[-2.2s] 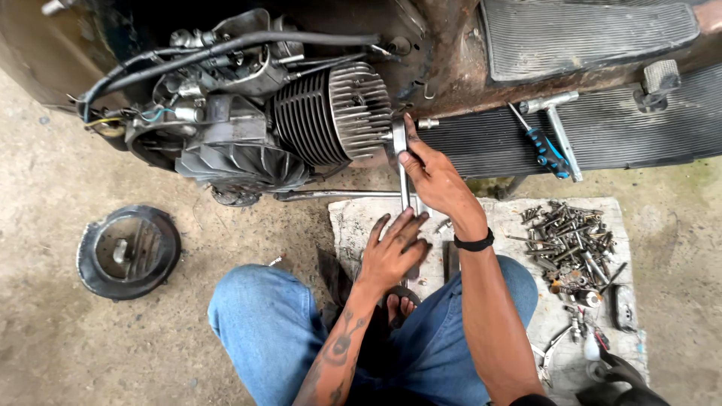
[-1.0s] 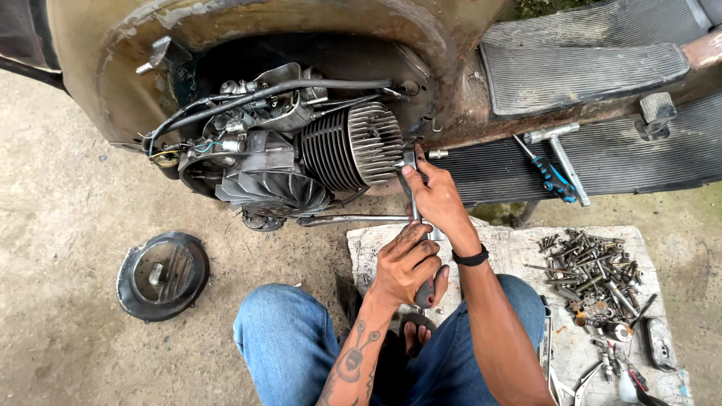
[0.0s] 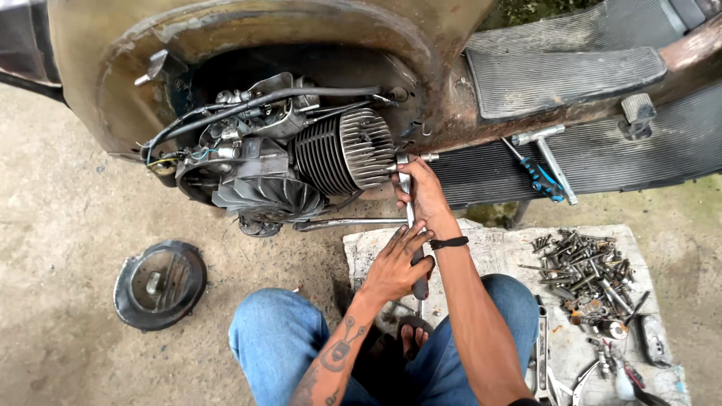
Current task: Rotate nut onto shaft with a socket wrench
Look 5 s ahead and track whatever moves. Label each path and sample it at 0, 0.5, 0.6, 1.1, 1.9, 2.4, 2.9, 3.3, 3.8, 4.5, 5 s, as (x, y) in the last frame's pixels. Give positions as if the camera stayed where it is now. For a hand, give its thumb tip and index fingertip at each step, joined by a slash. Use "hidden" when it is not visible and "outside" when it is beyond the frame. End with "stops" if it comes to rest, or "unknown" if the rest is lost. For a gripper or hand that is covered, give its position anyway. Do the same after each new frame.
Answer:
ratchet wrench with black grip: (412, 223) (416, 204) (412, 188) (402, 179) (398, 178) (395, 173) (391, 161) (388, 159) (404, 181) (404, 178) (403, 173)
short chrome socket: (391, 168) (396, 136) (390, 121) (381, 120) (378, 116) stops
left hand: (438, 266)/(430, 259) (430, 236)/(428, 209) (422, 230)/(425, 205) (420, 219)/(421, 214) (432, 232)/(421, 228) (415, 205)/(415, 215) (406, 176)/(413, 191) (407, 164)/(408, 186) (434, 222)/(431, 217) (439, 223)/(430, 224) (439, 216)/(431, 218)
right hand: (396, 166)/(398, 163) (410, 134)/(409, 129) (405, 122)/(405, 119) (393, 123)/(393, 125) (384, 123)/(397, 118) (389, 115)/(395, 134) (395, 109)/(398, 145) (387, 110)/(393, 144) (389, 121)/(391, 121) (383, 118)/(397, 112) (383, 112)/(394, 114)

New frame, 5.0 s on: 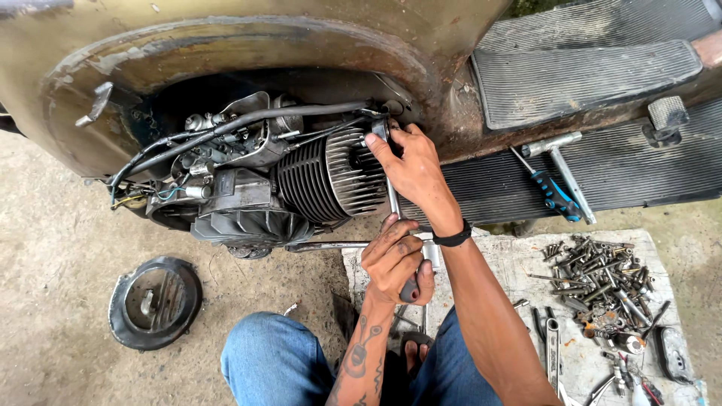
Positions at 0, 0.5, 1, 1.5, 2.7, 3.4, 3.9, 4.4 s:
ratchet wrench with black grip: (394, 208) (395, 208) (427, 246) (411, 255) (400, 266) (396, 263) (395, 259) (394, 255)
short chrome socket: (365, 140) (365, 141) (402, 181) (387, 192) (382, 203) stops
left hand: (434, 266)/(426, 262) (432, 264)/(425, 259) (438, 290)/(438, 288) (432, 294)/(430, 292) (424, 324)/(426, 319) (421, 313)/(421, 316) (419, 305)/(417, 311) (416, 295)/(415, 306)
right hand: (370, 135)/(384, 132) (372, 134)/(380, 133) (416, 175)/(420, 173) (393, 190)/(389, 184) (392, 183)/(398, 208) (395, 180)/(398, 206) stops

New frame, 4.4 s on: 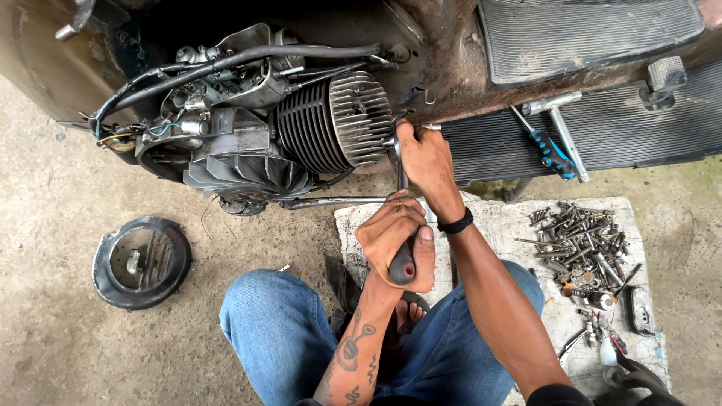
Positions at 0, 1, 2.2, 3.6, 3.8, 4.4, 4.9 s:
ratchet wrench with black grip: (402, 198) (411, 211) (412, 207) (422, 185) (422, 179) (417, 166) (408, 171)
short chrome socket: (388, 142) (387, 147) (390, 142) (412, 115) (411, 111) (402, 104) (395, 108)
left hand: (429, 229)/(425, 243) (448, 263)/(430, 252) (448, 261)/(435, 256) (423, 229)/(427, 207) (426, 223)/(431, 218) (437, 205)/(445, 198) (425, 209)/(428, 201)
right hand: (403, 122)/(405, 159) (392, 140)/(405, 139) (397, 123)/(403, 132) (437, 101)/(421, 117) (437, 105)/(418, 115) (413, 102)/(401, 115) (412, 105)/(401, 115)

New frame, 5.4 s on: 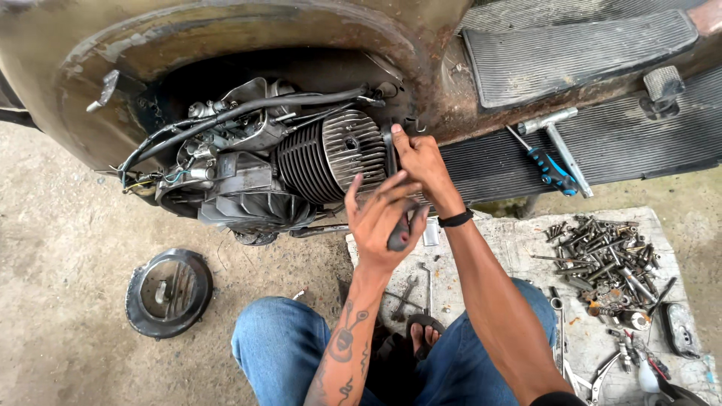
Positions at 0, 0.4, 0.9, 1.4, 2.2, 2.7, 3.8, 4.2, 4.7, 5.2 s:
ratchet wrench with black grip: (394, 186) (392, 181) (380, 156) (394, 192) (394, 187) (391, 176) (395, 188) (395, 200) (419, 228) (408, 302)
short chrome socket: hidden hidden hidden hidden hidden hidden hidden (380, 133) (414, 150) (419, 240)
left hand: (431, 209)/(420, 208) (421, 214)/(417, 221) (388, 144)/(387, 182) (428, 230)/(418, 235) (422, 217)/(421, 229) (409, 189)/(408, 213) (430, 223)/(418, 230) (417, 243)/(411, 236) (423, 339)/(422, 236) (399, 378)/(391, 286)
right hand: (395, 131)/(399, 164) (394, 130)/(399, 169) (396, 123)/(403, 163) (388, 138)/(392, 163) (391, 129)/(395, 158) (392, 123)/(396, 155) (381, 128)/(382, 144) (385, 130)/(388, 138) (449, 149)/(418, 170) (456, 239)/(408, 249)

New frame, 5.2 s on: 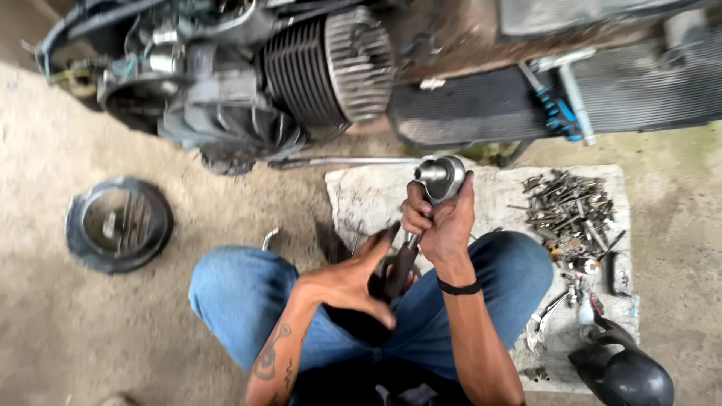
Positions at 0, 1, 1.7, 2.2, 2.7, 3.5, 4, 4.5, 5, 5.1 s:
ratchet wrench with black grip: (413, 239) (390, 295) (402, 278) (403, 280) (416, 272) (443, 244) (457, 210) (437, 208) (431, 219) (424, 228)
short chrome socket: (430, 174) (377, 271) (380, 214) (361, 205) hidden hidden hidden hidden hidden hidden
stepped chrome socket: (432, 83) hidden hidden hidden hidden (443, 74) (465, 122) (446, 143) (432, 156) (434, 160)
left hand: (404, 313)/(393, 223) (380, 278)/(379, 261) (386, 217)/(383, 204) (365, 212)/(361, 204) (415, 227)/(413, 241) (429, 84)/(430, 77) (456, 117)/(454, 110) (439, 134)/(438, 119) (427, 161)/(433, 147) (432, 164)/(436, 151)
right hand: (471, 175)/(418, 183) (413, 272)/(397, 258) (440, 251)/(414, 227) (440, 258)/(419, 237) (458, 242)/(434, 218) (471, 188)/(459, 181) (508, 152)/(486, 141) (481, 158)/(470, 131) (463, 162)/(448, 143) (458, 161)/(429, 156)

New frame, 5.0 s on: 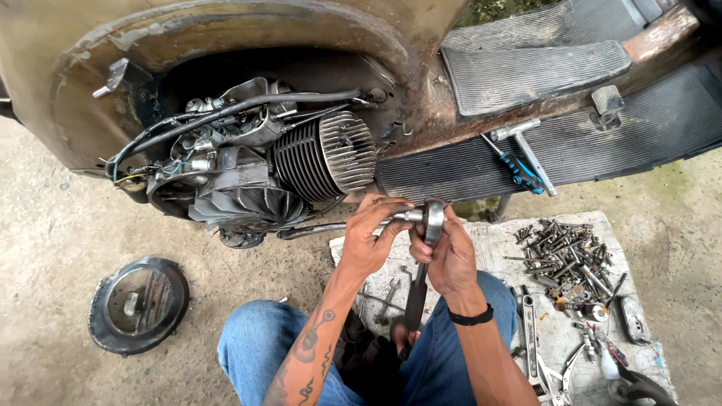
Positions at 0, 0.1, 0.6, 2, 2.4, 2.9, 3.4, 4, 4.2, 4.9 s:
ratchet wrench with black grip: (422, 271) (417, 280) (408, 264) (385, 222) (375, 219) (390, 217) (390, 222) (392, 222) (388, 224) (372, 196)
stepped chrome socket: (408, 215) (410, 219) (392, 195) (357, 160) (351, 163) (365, 160) stops
left hand: (409, 221)/(412, 209) (413, 223)/(415, 212) (393, 202)/(378, 182) (406, 282)/(381, 247) (400, 272)/(385, 253) (419, 257)/(407, 240) (427, 278)/(416, 268) (422, 262)/(414, 259) (428, 281)/(409, 267) (407, 222)/(395, 239)
right hand: (442, 219)/(428, 205) (439, 219)/(415, 217) (414, 213)/(403, 210) (367, 174)/(376, 190) (361, 153)/(374, 182) (374, 182)/(380, 149) (381, 169)/(387, 185) (391, 158)/(404, 190) (393, 158)/(411, 189) (395, 152)/(408, 193)

